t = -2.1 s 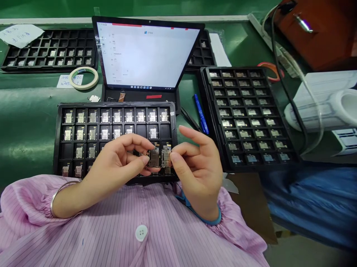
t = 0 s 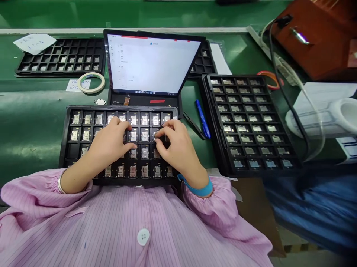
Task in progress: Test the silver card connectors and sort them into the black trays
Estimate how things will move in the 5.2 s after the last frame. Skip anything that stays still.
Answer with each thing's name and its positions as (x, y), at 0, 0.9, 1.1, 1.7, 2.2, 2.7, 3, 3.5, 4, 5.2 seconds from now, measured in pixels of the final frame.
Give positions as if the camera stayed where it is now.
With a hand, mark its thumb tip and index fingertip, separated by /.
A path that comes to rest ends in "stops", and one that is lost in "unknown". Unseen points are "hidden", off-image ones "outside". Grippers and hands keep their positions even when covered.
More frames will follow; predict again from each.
silver card connector: (133, 136) (144, 156) (145, 162) (145, 161) stops
silver card connector: (157, 136) (154, 157) (152, 161) (152, 162) (154, 163) (154, 161) stops
left hand: (134, 142)/(130, 131) (149, 150)/(142, 146) (153, 159)/(145, 155) (151, 159)/(146, 155) (148, 160)/(146, 153) (144, 159)/(146, 152) (140, 157)/(145, 151) (142, 157)/(145, 151) stops
right hand: (159, 137)/(156, 137) (159, 153)/(165, 135) (158, 158)/(162, 138) (160, 160)/(166, 170) (160, 161)/(167, 170) (160, 160)/(167, 169) (163, 160)/(170, 169) (162, 158)/(169, 168) stops

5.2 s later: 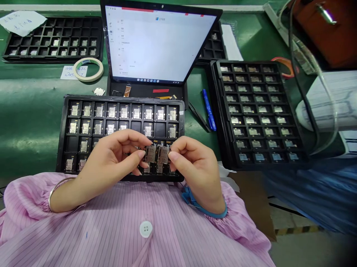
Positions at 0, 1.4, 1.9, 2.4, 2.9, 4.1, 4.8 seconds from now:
silver card connector: (151, 154) (138, 129) stops
silver card connector: (163, 154) (145, 131) hidden hidden hidden (150, 129) (150, 129)
silver card connector: (110, 129) hidden (111, 128) (109, 145) (111, 152) (116, 152) (103, 126)
silver card connector: (123, 127) (123, 127) (120, 128) (112, 145) (111, 152) (128, 149) (123, 128)
left hand: (147, 151)/(150, 144) (114, 125)/(118, 120) (110, 131)/(111, 126) (109, 140)/(109, 136) (112, 151)/(112, 130) (110, 145)/(109, 140) (97, 123)/(99, 121)
right hand: (168, 151)/(175, 161) (149, 130)/(148, 133) (129, 129)/(126, 128) (127, 142)/(126, 122) (127, 147)/(125, 124) (133, 144)/(139, 153) (128, 125)/(133, 132)

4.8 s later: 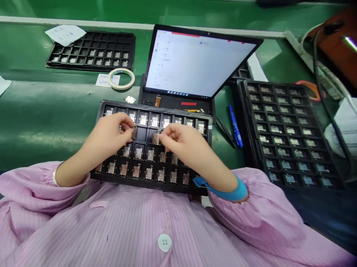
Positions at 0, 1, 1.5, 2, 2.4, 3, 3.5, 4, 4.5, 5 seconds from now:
silver card connector: hidden (117, 133) (129, 154) (151, 167) (154, 169) (146, 167) (109, 130) (103, 131) (118, 134) (118, 134)
silver card connector: hidden (129, 134) (143, 149) (162, 164) (166, 165) (162, 164) (140, 134) (126, 134) stops
silver card connector: (106, 131) (106, 131) (106, 131) (106, 131) (106, 131) (106, 131) (106, 131) (105, 132) (105, 133) (111, 139)
silver card connector: (201, 128) (201, 128) (201, 128) (201, 128) (201, 128) (201, 128) (201, 128) (202, 127) (204, 127) (207, 137)
left hand: (132, 130)/(134, 128) (119, 139)/(117, 132) (131, 146)/(128, 145) (150, 160)/(147, 156) (150, 160)/(151, 158) (143, 158)/(147, 157) (111, 128)/(110, 124) (106, 133)/(106, 124) (105, 136)/(103, 132) (113, 140)/(108, 137)
right hand: (163, 135)/(168, 143) (133, 138)/(131, 136) (148, 145)/(145, 130) (169, 158)/(166, 137) (172, 160)/(172, 140) (166, 159)/(165, 141) (141, 133)/(138, 123) (155, 116)/(156, 110) (206, 130)/(203, 126) (212, 136)/(215, 126)

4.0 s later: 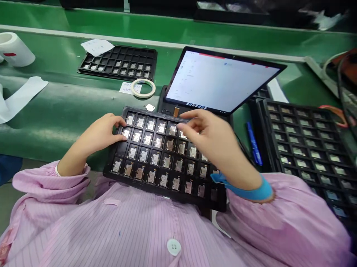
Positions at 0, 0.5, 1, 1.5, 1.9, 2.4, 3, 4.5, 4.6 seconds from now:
silver card connector: (126, 134) (138, 139) stops
silver card connector: (126, 135) (125, 136) (133, 142) (195, 188) (195, 187) (195, 183) (194, 183) stops
silver card connector: (222, 142) (223, 142) (228, 152) (202, 189) (199, 187) (203, 186) stops
left hand: (127, 136)/(126, 128) (125, 139)/(123, 135) (136, 143)/(131, 140) (198, 186)/(191, 175) (200, 187)/(192, 175) (191, 179)/(190, 173) stops
right hand: (178, 126)/(178, 120) (225, 145)/(221, 141) (234, 152)/(238, 142) (208, 182)/(211, 159) (205, 188)/(212, 196) (208, 182)/(217, 195) (206, 182)/(215, 194) stops

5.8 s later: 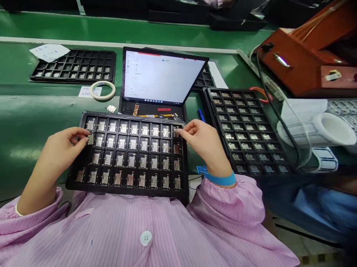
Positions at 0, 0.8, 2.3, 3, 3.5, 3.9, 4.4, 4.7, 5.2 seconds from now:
silver card connector: (155, 131) (156, 133) (160, 161) (160, 160) (159, 159) (159, 159) (154, 129) (157, 131) (157, 131)
silver card connector: (166, 132) (175, 135) (171, 163) (172, 162) (170, 161) (171, 162) (188, 132) (168, 132) hidden
left hand: (88, 139)/(88, 136) (156, 135)/(155, 129) (162, 157)/(161, 151) (158, 155)/(161, 151) (158, 156)/(158, 150) (160, 155)/(159, 150) (155, 132)/(155, 127) (160, 129)/(159, 129) (134, 127)/(134, 123)
right hand: (178, 130)/(183, 133) (177, 135)/(178, 129) (175, 159)/(183, 169) (174, 158)/(183, 169) (173, 157)/(180, 167) (174, 158)/(181, 168) (188, 134)/(192, 141) (170, 132)/(175, 137) (153, 131)/(151, 131)

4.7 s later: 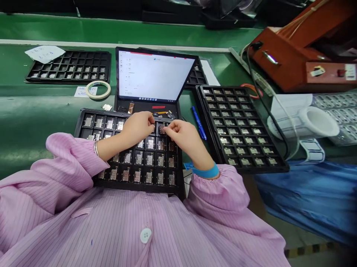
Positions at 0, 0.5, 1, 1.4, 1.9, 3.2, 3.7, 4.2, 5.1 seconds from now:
silver card connector: (130, 126) (130, 127) (130, 126) (136, 140) (133, 152) (136, 155) (136, 155) (136, 155) (126, 148)
silver card connector: (141, 127) (141, 127) (141, 128) (142, 138) (141, 153) (146, 155) (145, 155) (145, 156) (150, 147)
left hand: (154, 126)/(154, 126) (129, 125)/(129, 121) (131, 129)/(132, 124) (140, 137)/(138, 134) (142, 150)/(137, 146) (138, 151)/(144, 148) (144, 155)/(144, 148) (145, 163)/(146, 150) (131, 144)/(134, 141)
right hand: (164, 128)/(169, 133) (148, 128)/(146, 128) (148, 129)/(145, 128) (147, 138)/(150, 124) (148, 154)/(151, 155) (151, 155)/(159, 161) (151, 155)/(158, 162) (150, 156)/(158, 161) (156, 144)/(162, 151)

